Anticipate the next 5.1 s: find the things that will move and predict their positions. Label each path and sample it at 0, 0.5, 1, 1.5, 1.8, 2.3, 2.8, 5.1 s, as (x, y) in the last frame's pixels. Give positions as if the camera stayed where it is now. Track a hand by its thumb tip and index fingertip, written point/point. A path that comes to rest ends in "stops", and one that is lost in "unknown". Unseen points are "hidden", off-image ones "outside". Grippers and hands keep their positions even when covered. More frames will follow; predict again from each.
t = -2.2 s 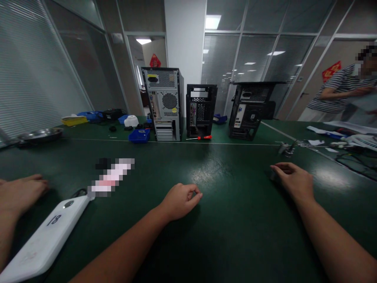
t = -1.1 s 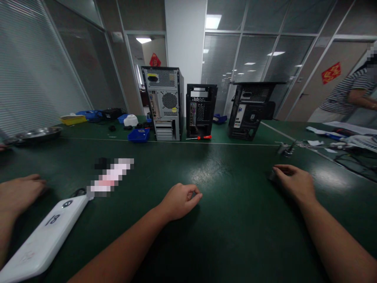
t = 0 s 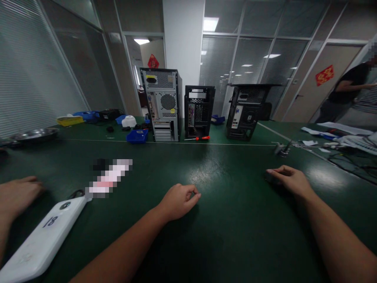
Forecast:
small dark metal cylinder: (270, 177) (271, 173) (271, 170) (271, 167) (252, 176) (205, 198) (206, 193) hidden
right hand: (268, 172)/(271, 173) (278, 169)/(278, 169) (278, 168)/(279, 168) (269, 168)/(271, 161) (226, 185)/(217, 175) (207, 202)/(199, 191) (211, 196)/(198, 182) (271, 167)/(267, 167)

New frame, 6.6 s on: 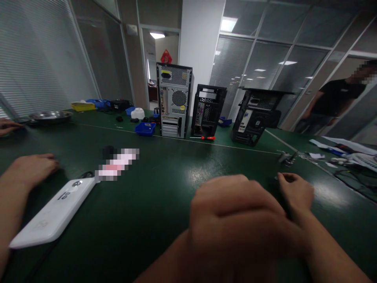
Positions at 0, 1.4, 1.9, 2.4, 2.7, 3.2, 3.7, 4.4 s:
left hand: (244, 196)/(251, 212) (174, 179)/(173, 185) stops
right hand: (279, 174)/(282, 177) (275, 173)/(279, 175) (277, 172)/(279, 173) (274, 173)/(276, 174) stops

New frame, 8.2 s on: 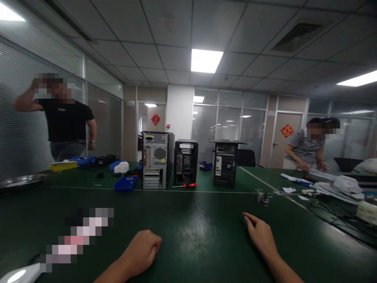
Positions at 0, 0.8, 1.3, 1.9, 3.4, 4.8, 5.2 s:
small dark metal cylinder: (245, 219) (246, 222) (247, 223) (248, 227) (250, 229) (247, 228) (247, 229)
left hand: (152, 248)/(154, 258) (157, 239)/(159, 247) (158, 236)/(159, 245) (159, 239)/(159, 244) stops
right hand: (247, 218)/(244, 215) (247, 218)/(244, 218) (247, 219)/(245, 215) (249, 219)/(250, 220) (250, 221)/(250, 218) (245, 220)/(247, 219) (245, 221)/(247, 220)

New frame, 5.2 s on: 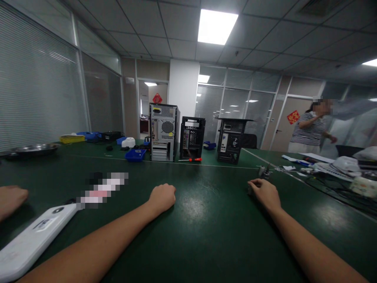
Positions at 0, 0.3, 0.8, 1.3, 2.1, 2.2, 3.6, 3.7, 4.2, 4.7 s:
small dark metal cylinder: (250, 189) (250, 189) (251, 189) (238, 193) (207, 202) (212, 196) (246, 189) (248, 189) (255, 190) (255, 191)
small silver metal part: hidden hidden hidden hidden (194, 206) (194, 207) (195, 215) stops
left hand: (172, 193)/(172, 198) (173, 194)/(172, 198) (172, 194)/(172, 199) (174, 193)/(176, 198) (199, 206)/(198, 205) (198, 208)/(198, 204) (204, 216)/(201, 214) stops
right hand: (250, 183)/(251, 184) (251, 181)/(252, 186) (251, 182)/(251, 184) (236, 191)/(231, 181) (211, 208)/(201, 196) (214, 203)/(205, 190) (248, 183)/(246, 185) (249, 185)/(247, 187) (256, 179)/(254, 180) (259, 183)/(257, 181)

